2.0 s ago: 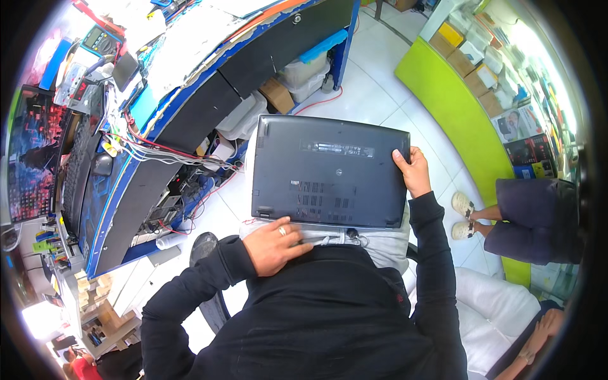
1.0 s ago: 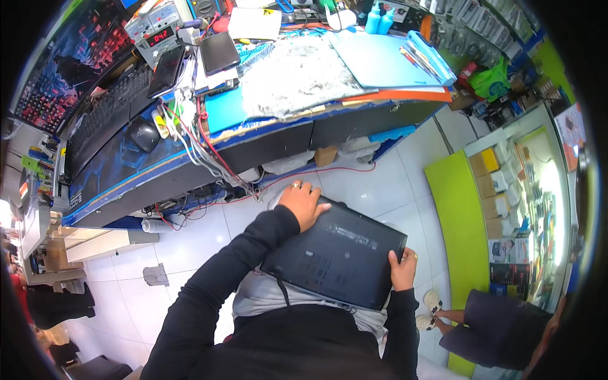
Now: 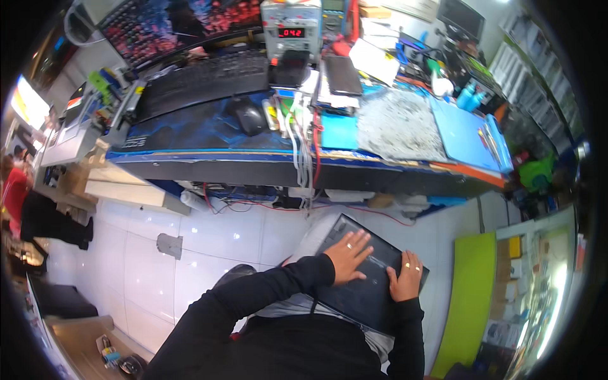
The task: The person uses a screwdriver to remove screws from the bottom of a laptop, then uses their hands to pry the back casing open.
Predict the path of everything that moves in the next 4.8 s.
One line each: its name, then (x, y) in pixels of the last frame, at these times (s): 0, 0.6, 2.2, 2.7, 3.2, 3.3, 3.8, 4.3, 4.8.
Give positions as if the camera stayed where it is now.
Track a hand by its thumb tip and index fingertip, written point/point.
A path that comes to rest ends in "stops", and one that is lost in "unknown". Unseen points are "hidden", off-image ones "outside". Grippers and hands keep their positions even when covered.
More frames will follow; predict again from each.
small screwdriver with purple and black handle: hidden hidden hidden (379, 263) (375, 216) (368, 211) (346, 218) (351, 219) (355, 216)
left hand: (365, 277)/(372, 246) (132, 45)/(127, 46) (136, 62)/(143, 54) (379, 265)/(378, 258) (340, 225)/(339, 207) (341, 226)/(342, 211) (345, 224)/(346, 211) stops
right hand: (391, 270)/(406, 254) (398, 268)/(409, 258) (384, 260)/(398, 252) (371, 280)/(383, 262) (373, 217)/(385, 203) (367, 210)/(376, 198) (354, 207)/(361, 206) (359, 213)/(365, 206) (358, 213)/(365, 210)

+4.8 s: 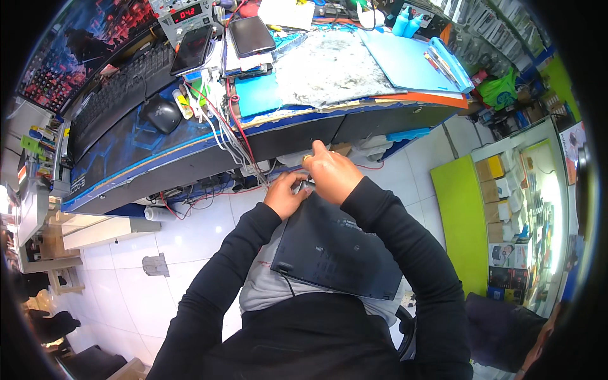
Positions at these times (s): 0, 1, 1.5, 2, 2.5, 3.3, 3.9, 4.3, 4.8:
small screwdriver with purple and black handle: (308, 180) (310, 178) (313, 178) (313, 178) (324, 176) (396, 236) (399, 209) (386, 206) (377, 202)
left hand: (309, 192)/(303, 178) (310, 192)/(307, 179) (311, 192)/(307, 180) (310, 189)/(307, 179) (306, 184)/(302, 182) (259, 84)/(253, 85) (326, 171)/(329, 160) (348, 216)/(345, 195) (353, 214)/(355, 198)
right hand: (310, 177)/(316, 171) (313, 176)/(319, 168) (316, 177)/(323, 169) (324, 177)/(320, 172) (334, 179)/(332, 173) (395, 240)/(398, 237) (399, 211)/(406, 201) (386, 206)/(391, 197) (375, 203)/(381, 197)

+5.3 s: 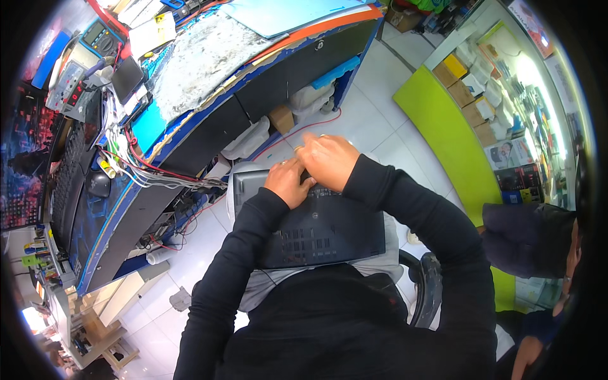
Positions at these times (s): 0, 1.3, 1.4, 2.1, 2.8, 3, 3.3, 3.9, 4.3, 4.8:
small screwdriver with purple and black handle: hidden (311, 166) (311, 165) (310, 169) (312, 166) (318, 161) (356, 155) (398, 177) (391, 156) (382, 160)
left hand: (313, 179)/(307, 168) (314, 182)/(307, 168) (314, 182)/(307, 167) (316, 179)/(308, 165) (312, 173)/(308, 166) (310, 170)/(308, 165) (278, 145)/(280, 141) (145, 112)/(142, 109) (331, 198)/(322, 168) (328, 204)/(319, 173)
right hand: (312, 169)/(311, 157) (313, 160)/(317, 150) (313, 160)/(316, 151) (316, 167)/(317, 156) (320, 159)/(322, 156) (324, 162)/(325, 157) (363, 160)/(364, 156) (401, 180)/(404, 176) (390, 154)/(396, 144) (384, 155)/(391, 157)

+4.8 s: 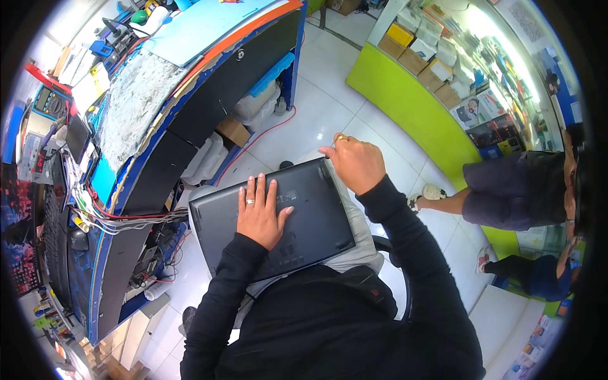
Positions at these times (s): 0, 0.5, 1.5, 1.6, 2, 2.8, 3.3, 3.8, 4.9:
small screwdriver with purple and black handle: (331, 153) (325, 151) (327, 154) (329, 155) (328, 154) (326, 157) (337, 152) (367, 155) (369, 182)
left hand: (288, 210)/(271, 181) (313, 183)/(305, 163) (328, 172)/(322, 160) (328, 172)/(321, 159) (325, 173)/(319, 158) (321, 166)/(321, 159) (324, 164)/(321, 162) (329, 162)/(325, 154) (131, 189)/(128, 182)
right hand: (331, 148)/(339, 148) (326, 147)/(333, 145) (329, 152)/(336, 148) (333, 151)/(341, 149) (330, 150)/(337, 145) (332, 151)/(342, 147) (340, 152)/(344, 149) (371, 157)/(374, 155) (380, 178)/(383, 166)

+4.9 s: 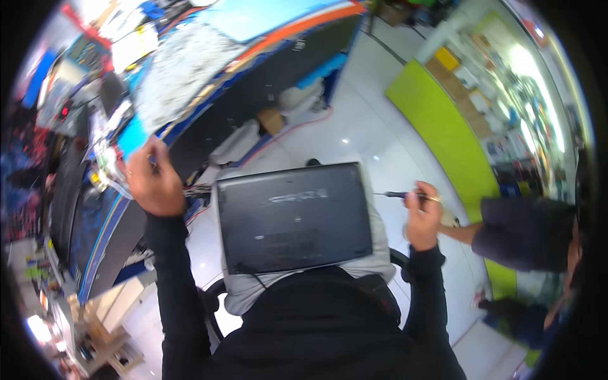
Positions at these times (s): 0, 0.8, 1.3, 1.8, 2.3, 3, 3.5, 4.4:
small screwdriver with purple and black handle: (399, 195) (380, 208) (378, 205) (370, 207) (380, 204) (375, 205) (377, 206) hidden
left hand: (162, 155)/(160, 147) (319, 237)/(313, 206) unknown
right hand: (411, 194)/(415, 182) (386, 211)/(386, 204) (386, 213)/(388, 204) (374, 211)/(379, 207) (380, 212)/(389, 208) (377, 206)/(384, 195) (382, 209)/(386, 206) unknown

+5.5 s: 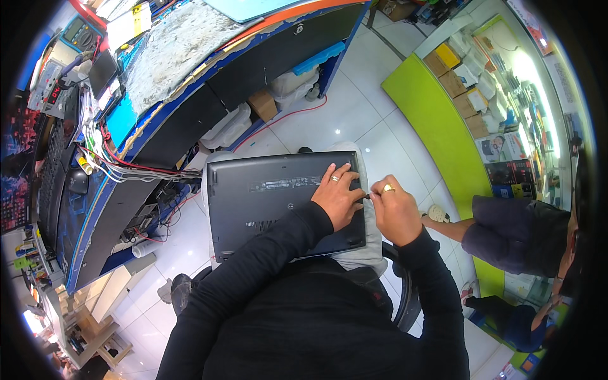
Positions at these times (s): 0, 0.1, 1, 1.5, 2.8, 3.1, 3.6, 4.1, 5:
small screwdriver with purple and black handle: (370, 196) (378, 194) (379, 196) (381, 196) (378, 194) (380, 194) (381, 196) (380, 196) (311, 206)
right hand: (371, 200)/(376, 190) (372, 196)/(380, 187) (376, 200)/(381, 186) (377, 199)/(383, 185) (375, 196)/(382, 179) (377, 197)/(384, 181) (375, 196)/(383, 183) (374, 197)/(383, 181) (307, 210)/(310, 198)

